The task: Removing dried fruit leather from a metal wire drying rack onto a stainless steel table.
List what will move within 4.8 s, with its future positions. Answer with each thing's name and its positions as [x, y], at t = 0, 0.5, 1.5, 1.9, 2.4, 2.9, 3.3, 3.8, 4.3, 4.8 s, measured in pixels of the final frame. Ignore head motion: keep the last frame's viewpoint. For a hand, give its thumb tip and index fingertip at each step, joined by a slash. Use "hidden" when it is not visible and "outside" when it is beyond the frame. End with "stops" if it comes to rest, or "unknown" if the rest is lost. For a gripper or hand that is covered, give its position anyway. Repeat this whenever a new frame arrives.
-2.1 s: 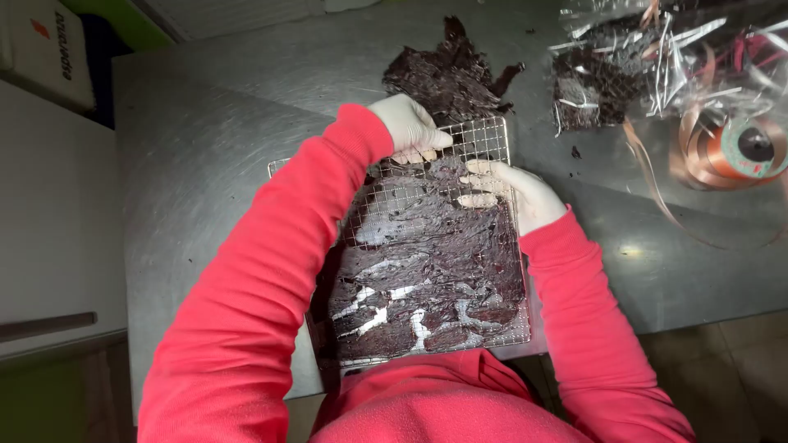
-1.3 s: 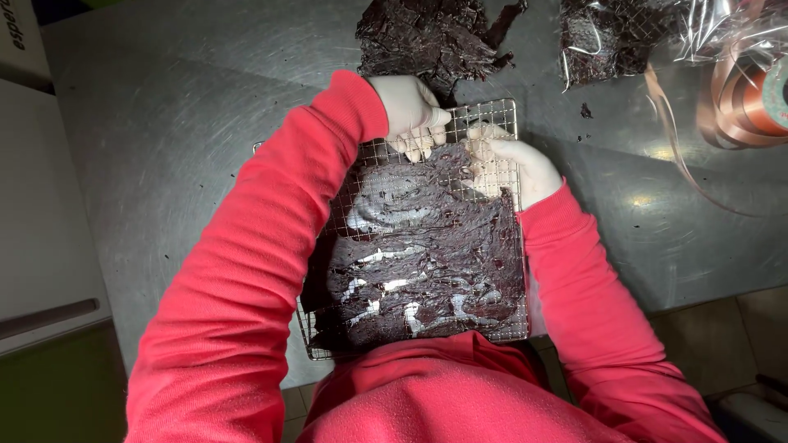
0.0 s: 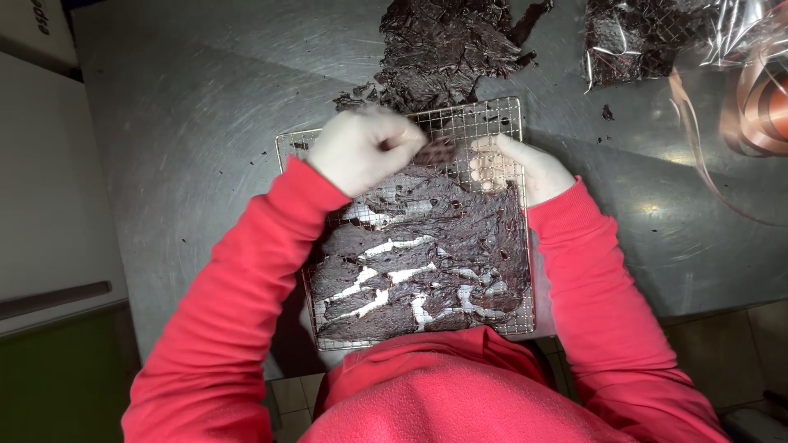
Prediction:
small fruit leather piece: hidden [401, 172] [405, 169] [430, 9] hidden hidden hidden hidden hidden hidden
left hand: [410, 142]/[398, 154] [396, 184]/[388, 151] [396, 191]/[397, 167] [428, 44]/[430, 21] [387, 170]/[382, 150] [381, 205]/[374, 187] [372, 198]/[380, 185] [453, 82]/[456, 29] [392, 201]/[400, 187] [394, 193]/[396, 184]

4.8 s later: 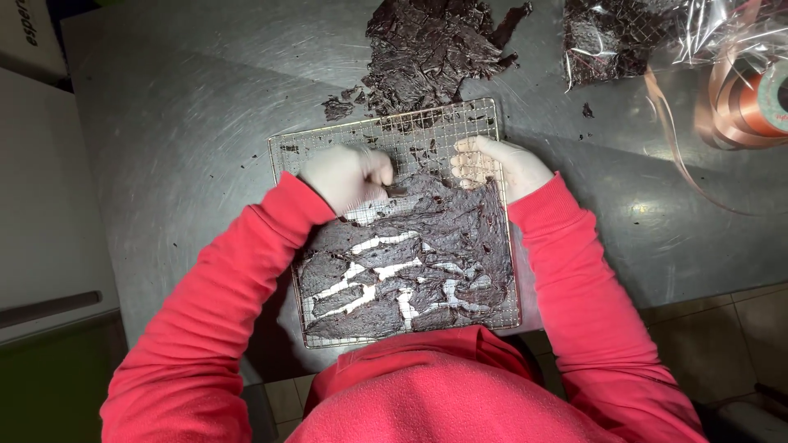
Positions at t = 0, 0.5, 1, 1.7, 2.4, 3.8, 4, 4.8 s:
left hand: [382, 189]/[384, 180] [415, 139]/[398, 131] [416, 134]/[397, 124] [419, 134]/[399, 126] [421, 137]/[401, 128] [419, 138]/[400, 128] stops
right hand: [482, 139]/[461, 146] [484, 144]/[457, 146] [475, 159]/[448, 161] [478, 166]/[455, 163] [493, 177]/[443, 165] [479, 163]/[452, 171] [477, 161]/[462, 176] [471, 164]/[456, 174]

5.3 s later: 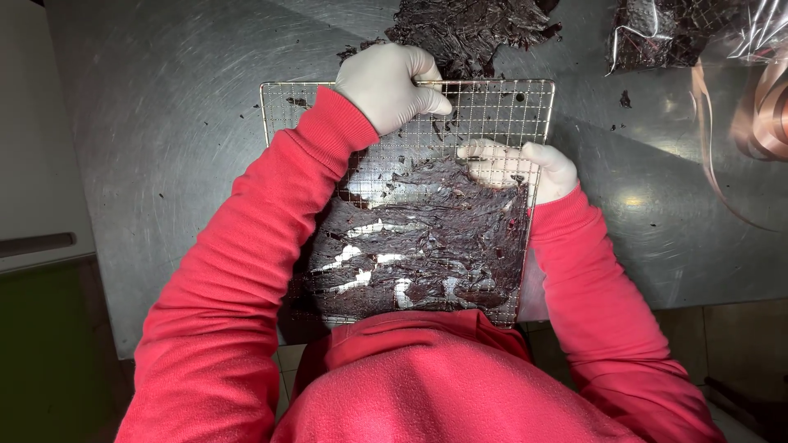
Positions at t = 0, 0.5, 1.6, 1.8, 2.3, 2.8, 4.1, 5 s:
metal wire drying rack: [408, 203] [410, 204] [407, 204] [410, 202] [415, 199] [421, 197] [385, 205] [373, 206]
large cracked fruit leather sheet: [416, 242] [415, 243] [414, 247] [414, 246] [419, 244] [421, 243] [398, 241] [389, 240]
left hand: [450, 111]/[429, 95] [451, 110]/[432, 96] [393, 185]/[450, 60] [395, 169]/[447, 58] [395, 163]/[449, 62] [401, 164]/[458, 61] [376, 170]/[401, 70] [362, 160]/[366, 70]
right hand: [529, 145]/[473, 148] [546, 130]/[472, 145] [571, 100]/[463, 135] [559, 109]/[464, 142] [543, 167]/[475, 188] [525, 169]/[466, 191] [536, 87]/[473, 112] [485, 148]/[475, 126]

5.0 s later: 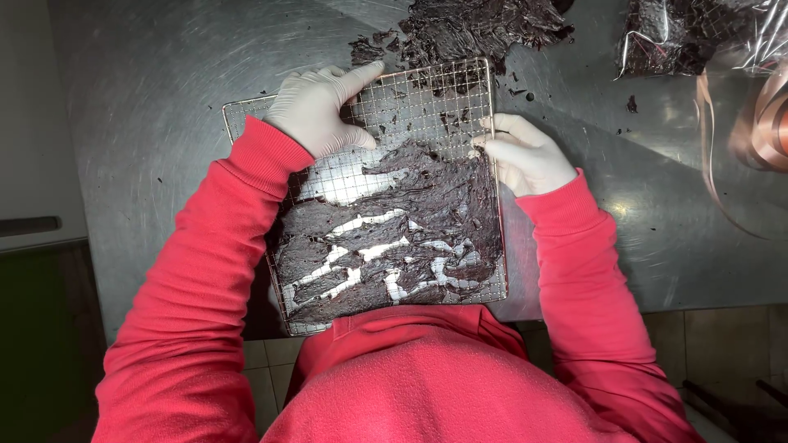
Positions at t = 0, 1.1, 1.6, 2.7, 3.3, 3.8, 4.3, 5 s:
torn fruit leather piece: [406, 158] [417, 154] [415, 148] [419, 155] [418, 159] [437, 98] hidden hidden
left hand: [371, 153]/[379, 61] [407, 176]/[405, 127] [406, 157]/[400, 129] [396, 151]/[404, 143] [407, 176]/[415, 150] [429, 121]/[426, 112] outside [435, 82]/[400, 71]
right hand: [493, 145]/[483, 123] [486, 140]/[469, 129] [478, 138]/[461, 128] [476, 136]/[459, 128] [478, 137]/[461, 126] [476, 136]/[459, 125] [478, 138]/[463, 127] [494, 134]/[469, 129]

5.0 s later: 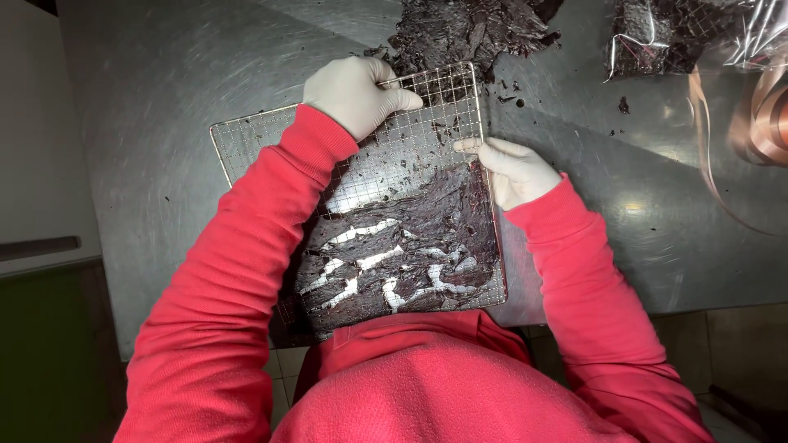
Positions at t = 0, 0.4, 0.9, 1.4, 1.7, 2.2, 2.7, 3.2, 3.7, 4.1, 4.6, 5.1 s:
metal wire drying rack: [373, 207] [365, 199] [357, 188] [352, 187] [356, 185] [412, 164] [441, 189] [443, 187] [440, 188] [429, 164] [420, 168] [425, 172]
large cracked fruit leather sheet: [400, 250] [396, 242] [388, 230] [386, 229] [391, 228] [450, 177] [486, 193] [490, 193] [486, 193] [477, 163] [470, 163] [471, 174]
long fruit leather strip: hidden hidden hidden hidden hidden [457, 70] [452, 80] [455, 77] [451, 79] [430, 53] [413, 52] [421, 61]
left hand: [423, 103]/[389, 93] [404, 91]/[378, 81] [372, 69]/[348, 76] [376, 69]/[350, 72] [375, 65]/[349, 69] [299, 63]/[309, 92] [321, 129]/[339, 155] [317, 133]/[336, 152] [314, 135]/[335, 153] [291, 127]/[322, 146] [288, 125]/[320, 143] [300, 130]/[327, 147]
right hand: [485, 149]/[462, 144] [489, 148]/[465, 146] [482, 161]/[471, 157] [481, 165]/[462, 164] [479, 158]/[456, 155] [613, 153]/[534, 107] [589, 90]/[548, 76] [585, 101]/[514, 87] [571, 105]/[544, 112] [609, 54]/[605, 9] [457, 51]/outside [464, 41]/[469, 40]

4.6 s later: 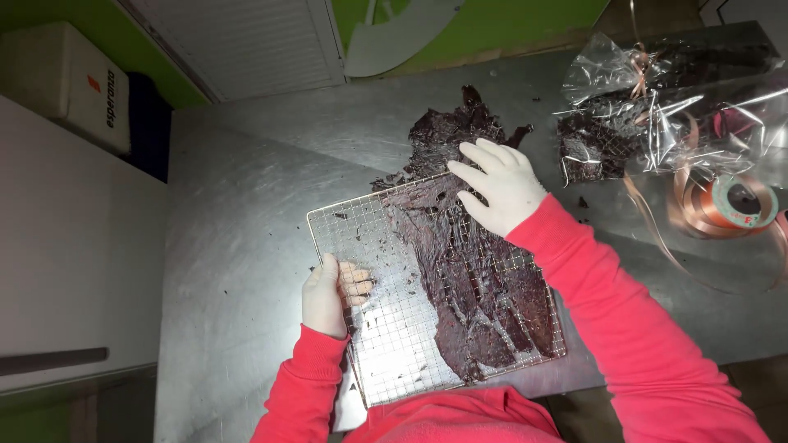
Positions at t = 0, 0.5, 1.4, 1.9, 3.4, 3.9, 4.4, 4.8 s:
large cracked fruit leather sheet: [480, 277] [482, 286] [481, 283] [477, 281] [475, 285] [480, 298] stops
long fruit leather strip: [425, 194] [434, 203] [431, 202] [423, 226] hidden hidden hidden hidden
right hand: [461, 196]/[452, 164] [465, 189]/[468, 188] [463, 184]/[466, 186] [460, 229]/[467, 227] [497, 176]/[485, 171] [508, 192]/[492, 188] [508, 191]/[492, 191] [511, 187]/[501, 187]

